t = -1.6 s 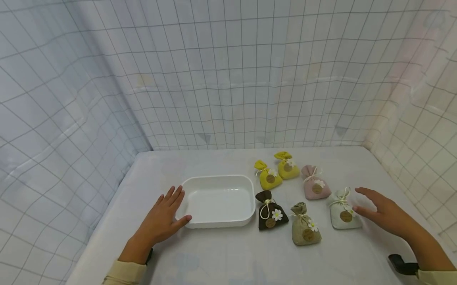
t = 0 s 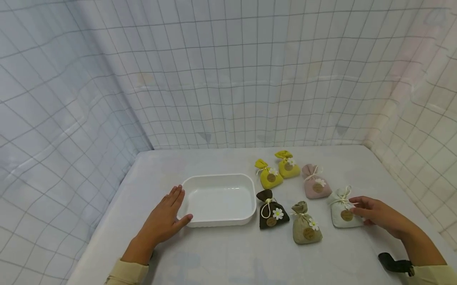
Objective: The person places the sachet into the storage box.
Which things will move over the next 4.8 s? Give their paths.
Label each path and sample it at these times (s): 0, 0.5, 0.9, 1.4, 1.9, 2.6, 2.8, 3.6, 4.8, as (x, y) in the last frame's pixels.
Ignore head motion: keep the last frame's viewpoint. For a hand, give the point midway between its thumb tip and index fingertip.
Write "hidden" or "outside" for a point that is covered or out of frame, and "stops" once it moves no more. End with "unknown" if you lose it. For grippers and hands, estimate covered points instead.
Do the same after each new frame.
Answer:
white sachet: (346, 211) (345, 212) (346, 211) (345, 212) (346, 212) (346, 212) (346, 212) (346, 210) (331, 190)
right hand: (341, 205) (341, 206) (341, 207) (341, 206) (341, 207) (341, 207) (341, 207) (341, 205) (327, 186)

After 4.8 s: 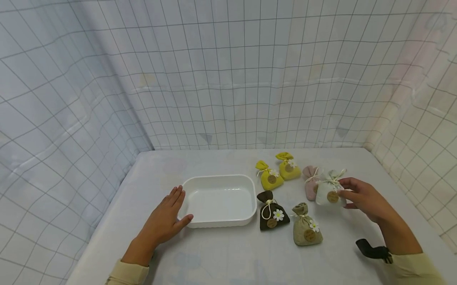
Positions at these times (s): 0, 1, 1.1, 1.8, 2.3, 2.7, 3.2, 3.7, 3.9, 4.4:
white sachet: (331, 192) (295, 182) (291, 182) (265, 177) (249, 176) (236, 175) (227, 173) (217, 174) (214, 176) (205, 179)
right hand: (327, 188) (293, 176) (290, 176) (262, 172) (246, 172) (232, 170) (224, 167) (214, 168) (210, 170) (201, 173)

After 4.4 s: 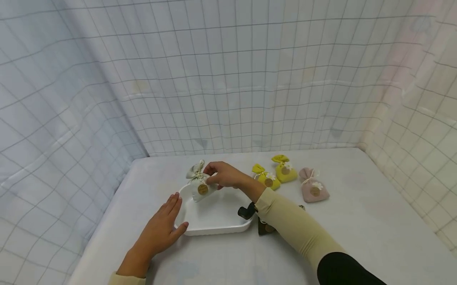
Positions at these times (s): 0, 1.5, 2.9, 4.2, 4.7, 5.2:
white sachet: (201, 185) (193, 198) stops
right hand: (197, 179) (190, 192) (220, 173) (296, 188) (303, 209) (305, 222)

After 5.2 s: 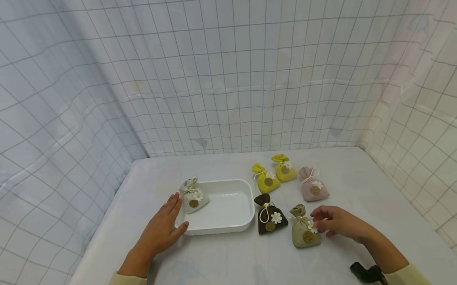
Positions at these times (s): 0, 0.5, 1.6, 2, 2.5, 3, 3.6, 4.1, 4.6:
olive-beige sachet: (305, 230) (304, 231) (301, 229) (300, 229) (300, 229) (298, 226) (294, 219) (290, 208) (283, 198)
right hand: (304, 221) (302, 225) (298, 221) (297, 221) (295, 220) (295, 218) (293, 210) (288, 199) (279, 189)

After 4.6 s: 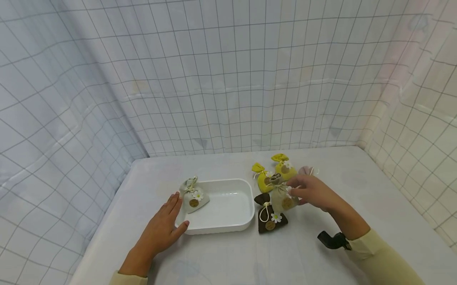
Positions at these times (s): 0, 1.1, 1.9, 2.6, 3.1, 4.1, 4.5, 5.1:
olive-beige sachet: (283, 197) (252, 184) (227, 183) (217, 184) (212, 192) (213, 197) stops
right hand: (279, 188) (249, 178) (224, 176) (214, 178) (208, 185) (208, 188) (214, 182) (230, 176)

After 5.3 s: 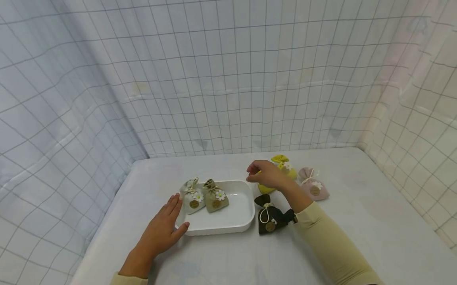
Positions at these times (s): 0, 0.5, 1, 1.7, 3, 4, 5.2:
dark brown sachet: (271, 219) (271, 219) (271, 219) (272, 217) (271, 219) (272, 213) (270, 197)
right hand: (240, 177) (257, 182) (268, 196) (267, 213) (266, 213) (267, 207) (267, 194)

